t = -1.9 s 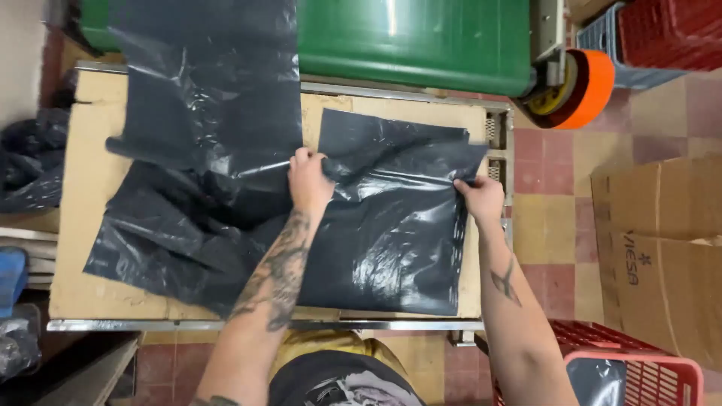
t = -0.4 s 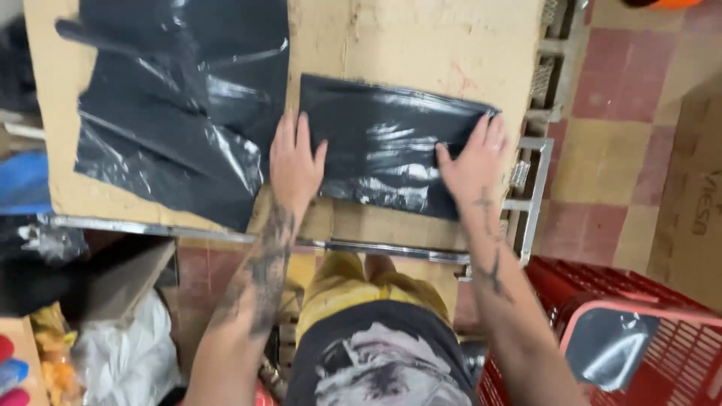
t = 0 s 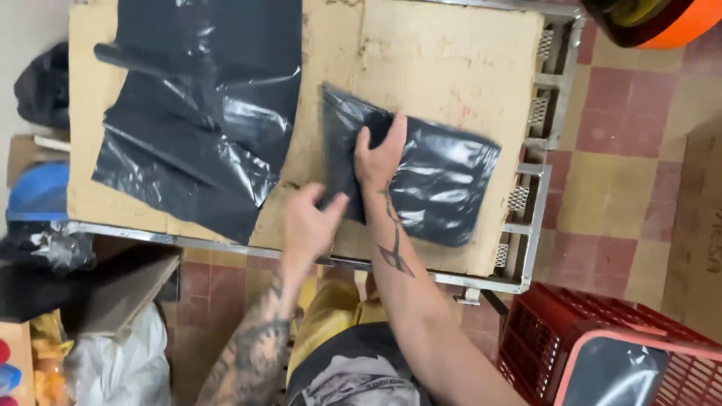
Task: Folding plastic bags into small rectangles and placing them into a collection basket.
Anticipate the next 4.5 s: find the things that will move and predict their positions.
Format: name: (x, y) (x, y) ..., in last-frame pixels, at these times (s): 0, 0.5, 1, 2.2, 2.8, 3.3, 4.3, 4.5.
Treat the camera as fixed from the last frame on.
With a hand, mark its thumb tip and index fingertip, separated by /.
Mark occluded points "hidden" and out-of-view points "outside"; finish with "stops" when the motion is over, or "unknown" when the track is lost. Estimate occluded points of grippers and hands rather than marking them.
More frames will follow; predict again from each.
black plastic bag: (408, 171) (433, 180) (431, 182) (422, 169) stops
black plastic bag: (197, 107) (197, 107) (197, 107) (37, 73) (46, 84) (16, 71) (214, 94) (224, 72)
left hand: (346, 197)/(329, 193) (445, 261)/(430, 243) (393, 247)/(382, 204) (147, 175)/(158, 169) (183, 185)/(206, 179) (151, 178)/(168, 172) (163, 58)/(160, 61) (197, 55)/(161, 29)
right hand: (364, 130)/(399, 112) (471, 233)/(463, 221) (413, 163)/(404, 127) (153, 135)/(177, 110) (183, 183)/(176, 178) (227, 158)/(221, 148) (340, 50)/(356, 71) (338, 53)/(373, 35)

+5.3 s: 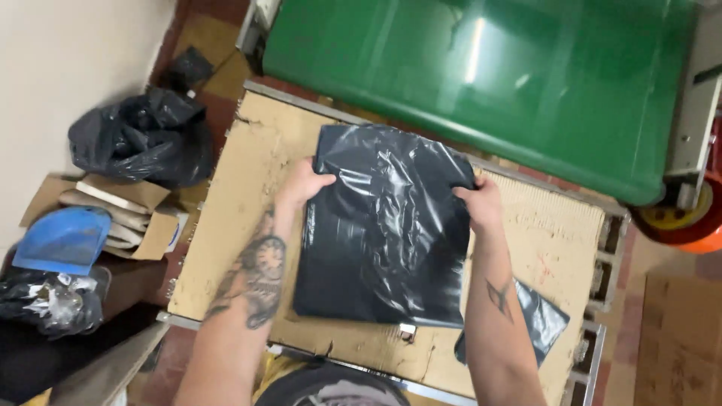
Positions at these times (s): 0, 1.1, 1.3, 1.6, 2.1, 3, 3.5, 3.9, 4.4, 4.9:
black plastic bag: (386, 226) (399, 198) (403, 198) (402, 199) (408, 209) (390, 231) (389, 233) (397, 237) (403, 248) (392, 254)
left hand: (338, 177)/(332, 168) (349, 145)/(340, 133) (351, 140)/(349, 134) (357, 130)/(349, 130) (360, 150)/(358, 152) (328, 206)/(332, 212) (396, 230)/(400, 202) (339, 259)/(295, 231) (414, 296)/(409, 300) (398, 279)/(379, 251)
right hand: (453, 190)/(467, 187) (462, 180)/(475, 175) (460, 181)/(472, 178) (467, 176)/(475, 173) (462, 182)/(471, 180) (464, 234)/(456, 228) (403, 231)/(407, 203) (355, 210)/(381, 186) (470, 232)/(466, 226) (401, 231)/(393, 200)

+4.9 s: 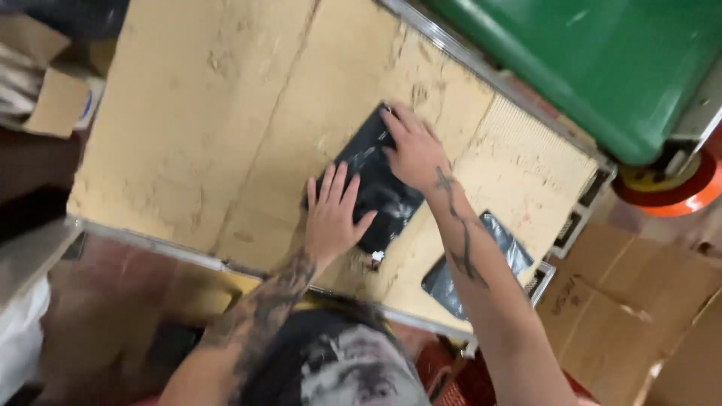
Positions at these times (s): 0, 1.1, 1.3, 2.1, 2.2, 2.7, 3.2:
black plastic bag: (372, 180) (488, 272) (470, 281) (343, 201) (340, 200) (344, 212) outside
left hand: (376, 211)/(358, 176) (450, 293)/(441, 269) (404, 277)/(393, 258) (344, 211)/(313, 172) (339, 209)/(310, 170) (346, 202)/(328, 155) outside
right hand: (387, 152)/(384, 111) (510, 263)/(516, 242) (517, 288)/(526, 258) (358, 203)/(363, 157) (357, 202)/(362, 154) (371, 209)/(380, 189) outside

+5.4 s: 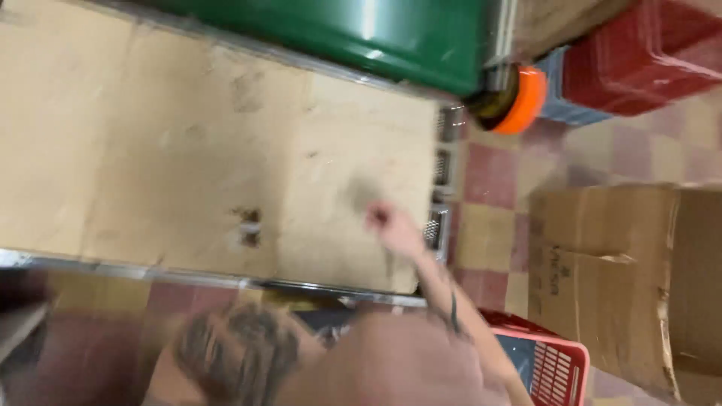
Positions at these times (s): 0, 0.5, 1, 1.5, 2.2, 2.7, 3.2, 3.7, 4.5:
black plastic bag: hidden outside outside (397, 284) (341, 208) (348, 186) (341, 201) (342, 201) (364, 217)
left hand: outside (185, 40)/(202, 51) (192, 161)/(171, 145) outside (282, 151)/(273, 136) (310, 130)/(306, 116) (261, 186)/(280, 187) (295, 187)/(283, 162) (383, 283)/(371, 271)
right hand: (368, 220)/(367, 211) (352, 74)/(345, 86) (384, 121)/(382, 128) (424, 324)/(438, 309) (395, 183)/(414, 178) (409, 161)/(416, 153) (419, 232)/(399, 223) (381, 201)/(405, 181) (435, 214)/(435, 200)

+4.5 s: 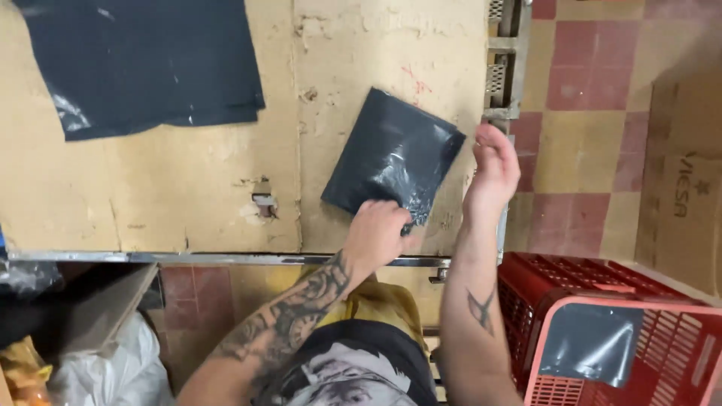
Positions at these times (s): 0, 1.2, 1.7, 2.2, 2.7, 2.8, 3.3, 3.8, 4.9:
black plastic bag: (147, 62) outside (149, 162) (62, 383) (172, 134) (168, 136) (82, 107) (127, 127) (171, 144)
left hand: (418, 241)/(405, 226) (204, 148)/(204, 154) (141, 262)/(130, 254) outside/(59, 399) (89, 111)/(69, 106) (94, 105)/(85, 107) (34, 65)/(40, 62) (92, 118)/(110, 118) (220, 204)/(215, 189)
right hand: (484, 150)/(483, 129) (300, 166)/(264, 179) (284, 255)/(294, 244) (367, 372)/(354, 397) (267, 66)/(287, 56) (262, 72)/(283, 66) (220, 60)/(220, 43) (259, 124)/(234, 103) (262, 170)/(260, 164)

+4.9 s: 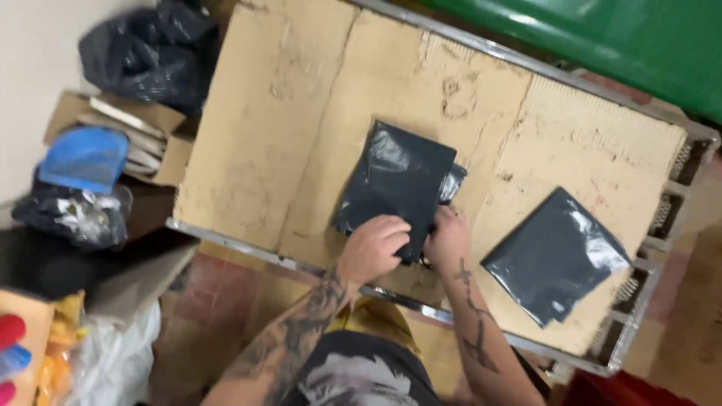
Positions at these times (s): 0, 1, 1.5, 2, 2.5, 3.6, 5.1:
black plastic bag: (397, 189) (389, 200) (567, 269) (561, 273) (368, 206) (446, 245) outside
left hand: (407, 251)/(407, 237) (343, 208)/(332, 189) (485, 271)/(485, 271) (496, 279)/(493, 266) (315, 193)/(302, 174) (392, 212)/(406, 202) outside
right hand: (430, 226)/(427, 219) (420, 179)/(429, 159) (613, 260)/(617, 242) (581, 258)/(586, 243) (407, 194)/(428, 164) (488, 283)/(510, 266) outside

